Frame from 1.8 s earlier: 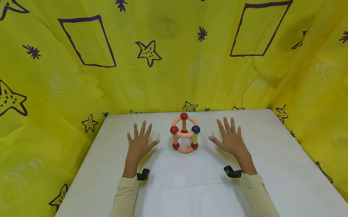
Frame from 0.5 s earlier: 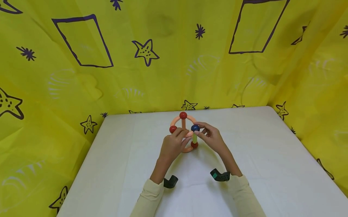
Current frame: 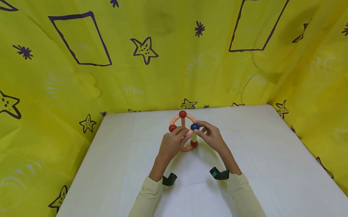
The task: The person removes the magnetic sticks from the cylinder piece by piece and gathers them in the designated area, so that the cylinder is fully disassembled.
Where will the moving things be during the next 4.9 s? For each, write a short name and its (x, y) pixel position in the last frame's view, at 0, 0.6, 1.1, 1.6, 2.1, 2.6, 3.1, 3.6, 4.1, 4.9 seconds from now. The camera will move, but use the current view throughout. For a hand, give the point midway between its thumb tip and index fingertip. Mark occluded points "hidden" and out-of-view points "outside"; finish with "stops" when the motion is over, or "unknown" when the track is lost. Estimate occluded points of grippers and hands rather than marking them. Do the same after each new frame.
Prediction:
curved peach magnetic stick: (188, 133) (187, 134) (187, 136) (185, 139) (179, 140) (178, 138) (178, 138) (178, 137) (182, 141) (192, 144)
curved peach magnetic stick: (175, 119) (175, 119) (175, 119) (175, 119) (175, 119) (175, 119) (175, 119) (175, 119) (174, 121) (173, 131)
red magnetic ball: (172, 128) (172, 128) (172, 128) (172, 128) (173, 128) (174, 128) (173, 129) (173, 128) (175, 132) (184, 137)
straight peach magnetic stick: hidden hidden hidden hidden hidden hidden hidden hidden (176, 142) (184, 147)
left hand: (193, 135) (193, 136) (192, 138) (190, 140) (184, 132) (178, 128) (178, 129) (178, 129) (180, 133) (188, 139)
right hand: (197, 127) (197, 127) (198, 127) (197, 127) (198, 125) (198, 136) (195, 142) (194, 143) (194, 142) (195, 138)

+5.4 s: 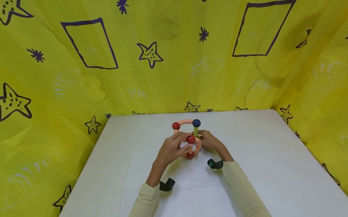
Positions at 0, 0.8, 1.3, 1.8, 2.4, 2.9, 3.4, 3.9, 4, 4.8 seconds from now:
curved peach magnetic stick: (198, 144) (200, 143) (199, 143) (200, 143) (201, 145) (203, 147) stops
right hand: (196, 138) (197, 137) (206, 134) (202, 136) (199, 140) (199, 142) (199, 142) (199, 142) stops

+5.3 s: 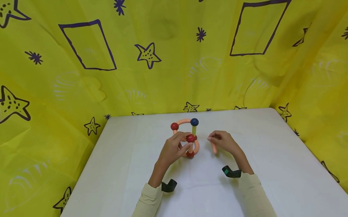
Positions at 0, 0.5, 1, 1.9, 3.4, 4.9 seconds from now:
curved peach magnetic stick: (214, 146) (225, 147) (227, 147) (228, 143) stops
left hand: (194, 140) (194, 140) (194, 141) (194, 140) (189, 141) (187, 142)
right hand: (211, 139) (224, 140) (227, 139) (230, 138) (194, 139) (193, 139)

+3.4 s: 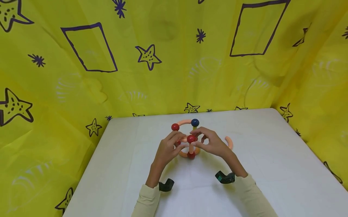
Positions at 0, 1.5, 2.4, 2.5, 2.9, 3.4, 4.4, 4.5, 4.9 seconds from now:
left hand: (189, 142) (188, 143) (188, 145) (189, 146) (193, 146) (195, 144) stops

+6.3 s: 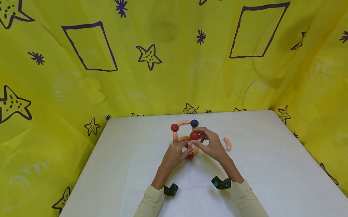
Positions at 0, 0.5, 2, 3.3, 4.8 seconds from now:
red magnetic ball: (194, 136) (202, 133) (201, 118) stops
right hand: (196, 137) (203, 133) (203, 118) (207, 119) (191, 144)

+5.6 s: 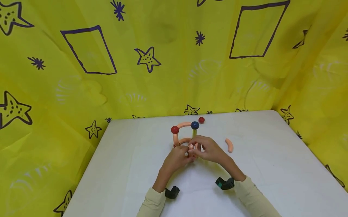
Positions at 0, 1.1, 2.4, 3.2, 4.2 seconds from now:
straight peach magnetic stick: (191, 148) (192, 151) (195, 146) (207, 139) (247, 140)
right hand: (192, 150) (193, 157) (195, 151) (208, 142) (250, 140)

